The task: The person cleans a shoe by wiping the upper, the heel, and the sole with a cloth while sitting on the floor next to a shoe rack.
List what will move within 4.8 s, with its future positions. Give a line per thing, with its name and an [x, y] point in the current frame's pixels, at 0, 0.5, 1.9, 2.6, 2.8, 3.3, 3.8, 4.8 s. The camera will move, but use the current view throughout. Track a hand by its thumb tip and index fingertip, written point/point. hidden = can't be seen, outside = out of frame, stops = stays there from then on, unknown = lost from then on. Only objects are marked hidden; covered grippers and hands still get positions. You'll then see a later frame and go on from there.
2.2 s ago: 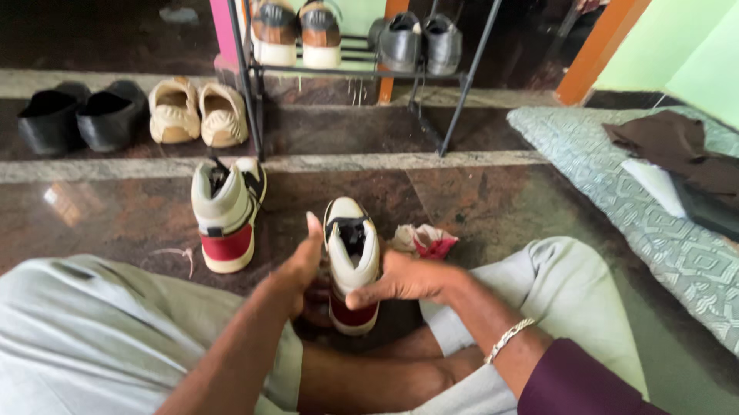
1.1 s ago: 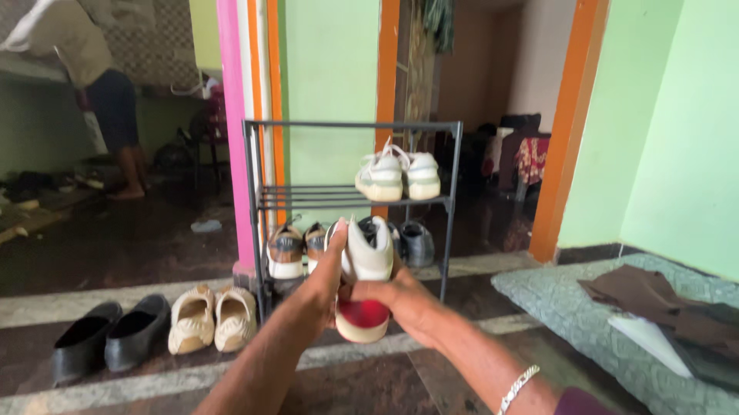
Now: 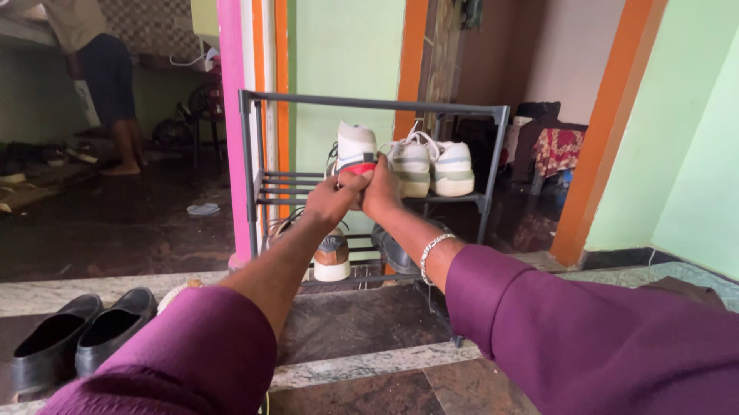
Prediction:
red, white and black high-top sneaker: [356, 154] [353, 101] [351, 114] [351, 114] hidden hidden hidden hidden
red, white and black high-top sneaker: hidden hidden [293, 355] [337, 354] [341, 349] [343, 344] [356, 361] [354, 360]
left hand: [366, 178]/[347, 186] [356, 132]/[342, 153] [291, 323]/[290, 315] [309, 291]/[317, 324] [324, 296]/[330, 322] [330, 310]/[334, 309] [348, 282]/[350, 316] [289, 244]/[295, 246]
right hand: [372, 148]/[364, 152] [340, 130]/[374, 112] [301, 311]/[304, 315] [359, 296]/[355, 322] [367, 297]/[369, 321] [365, 296]/[360, 316] [393, 259]/[392, 267] [377, 277]/[376, 275]

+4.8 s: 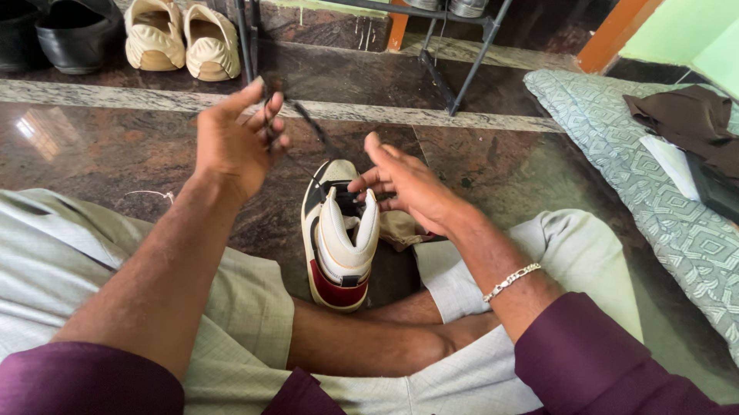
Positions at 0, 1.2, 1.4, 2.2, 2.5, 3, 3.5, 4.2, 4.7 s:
red, white and black high-top sneaker: [338, 237] [343, 238] [324, 229] [337, 243] [345, 250] [334, 233] [333, 236] [370, 198] [368, 198]
red and white cleaning cloth: [404, 229] [404, 229] [404, 229] [404, 229] [404, 229] [404, 229] [400, 216] [408, 154] [346, 173]
left hand: [258, 90]/[267, 96] [343, 188]/[354, 189] [308, 196]/[324, 170] [381, 203]/[361, 202] [378, 212]/[368, 191] [292, 140]/[277, 162] [395, 225]/[338, 225] [354, 163]/[343, 160] [314, 136]/[335, 164]
right hand: [374, 144]/[369, 145] [372, 170]/[359, 173] [399, 170]/[396, 161] [380, 173]/[371, 173] [399, 151]/[383, 154] [409, 170]/[407, 169] [400, 241]/[412, 214] [409, 158]/[407, 159] [339, 193]/[341, 177]

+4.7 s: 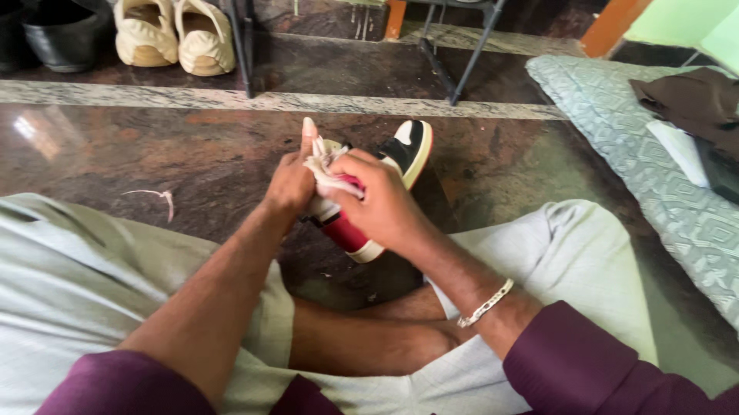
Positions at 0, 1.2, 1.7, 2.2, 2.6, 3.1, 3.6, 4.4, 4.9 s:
red, white and black high-top sneaker: [364, 194] [357, 199] [351, 199] stops
red and white cleaning cloth: [333, 174] [325, 199] [372, 177] [350, 218] [385, 162] [326, 213] [371, 165] [348, 178] [337, 196]
left hand: [307, 132]/[329, 159] [322, 150]/[302, 179] [324, 147]/[288, 171] [325, 151]/[298, 180] stops
right hand: [332, 190]/[334, 173] [337, 222]/[331, 198] [380, 180]/[383, 165] [367, 227]/[372, 214] [395, 171]/[398, 162] [343, 224]/[341, 207] [388, 167]/[393, 150] [364, 193]/[363, 178] [350, 213]/[349, 194]

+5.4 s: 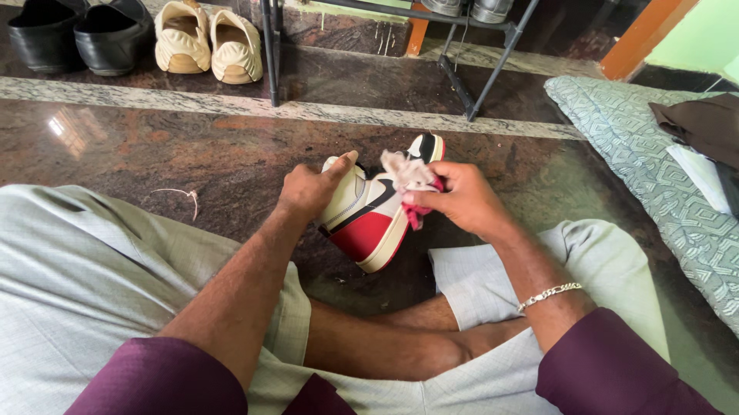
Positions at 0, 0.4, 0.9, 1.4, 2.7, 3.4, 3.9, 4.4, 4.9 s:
red and white cleaning cloth: [411, 182] [398, 191] [384, 196] [421, 170] [360, 211] [420, 176] [357, 226] [373, 236] [410, 186]
left hand: [352, 159]/[325, 183] [352, 159]/[326, 184] [349, 161]/[327, 183] [355, 160]/[330, 183] [328, 140]/[307, 172] [334, 142]/[310, 178] [348, 159]/[326, 187] stops
right hand: [408, 199]/[407, 189] [396, 206]/[395, 195] [385, 209]/[381, 193] [423, 181]/[426, 169] [355, 216]/[363, 203] [425, 181]/[430, 170] [356, 239]/[356, 224] [387, 242]/[382, 226] [420, 192]/[422, 182]

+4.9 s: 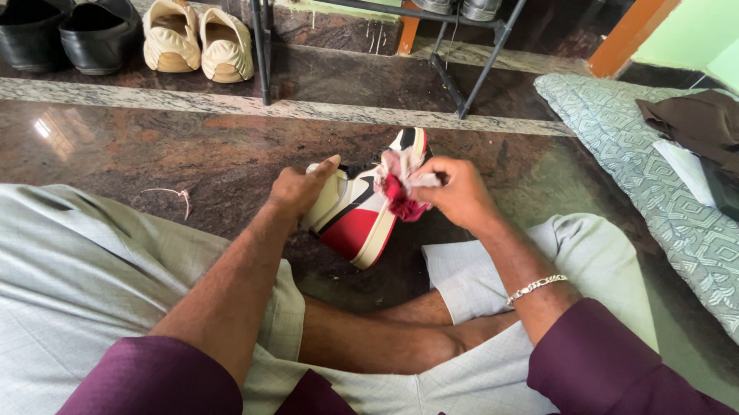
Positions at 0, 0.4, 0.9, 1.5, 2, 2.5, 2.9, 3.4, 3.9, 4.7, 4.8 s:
red, white and black high-top sneaker: [360, 203] [357, 203] [351, 202] [354, 210] [353, 212] [352, 211] [347, 209] stops
red and white cleaning cloth: [402, 184] [374, 209] [388, 178] [430, 150] [369, 175] [420, 162] [401, 162] [378, 182] [372, 190] [396, 225] [401, 212]
left hand: [336, 160]/[315, 184] [331, 165]/[301, 198] [308, 151]/[301, 174] [308, 136]/[303, 143] [320, 132]/[316, 148] [320, 134]/[319, 158] [307, 132]/[301, 135] [296, 146]/[292, 151] stops
right hand: [412, 190]/[414, 180] [383, 230]/[381, 218] [392, 190]/[391, 174] [432, 159]/[438, 143] [373, 196]/[368, 175] [437, 163]/[434, 147] [419, 170]/[416, 147] [388, 196]/[387, 178] [371, 204]/[378, 191] [406, 224]/[397, 215] [406, 207]/[397, 201]

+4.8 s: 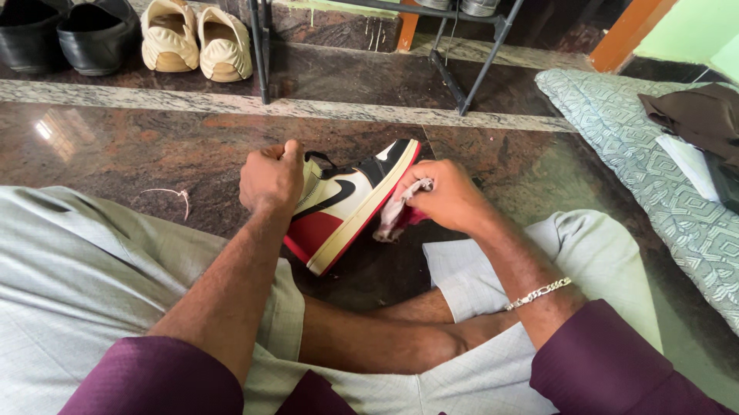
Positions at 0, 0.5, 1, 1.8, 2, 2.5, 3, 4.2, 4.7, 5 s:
red and white cleaning cloth: [402, 210] [374, 220] [376, 219] [371, 232] [377, 223] [370, 234] [392, 213] [390, 239] [389, 239] [399, 225]
right hand: [407, 205]/[397, 199] [358, 220]/[353, 196] [365, 206]/[369, 195] [360, 210]/[365, 204] [365, 204]/[370, 194] [356, 216]/[359, 210] [379, 197]/[381, 190] [358, 215]/[365, 216] [371, 204]/[375, 205] [383, 163]/[386, 183]

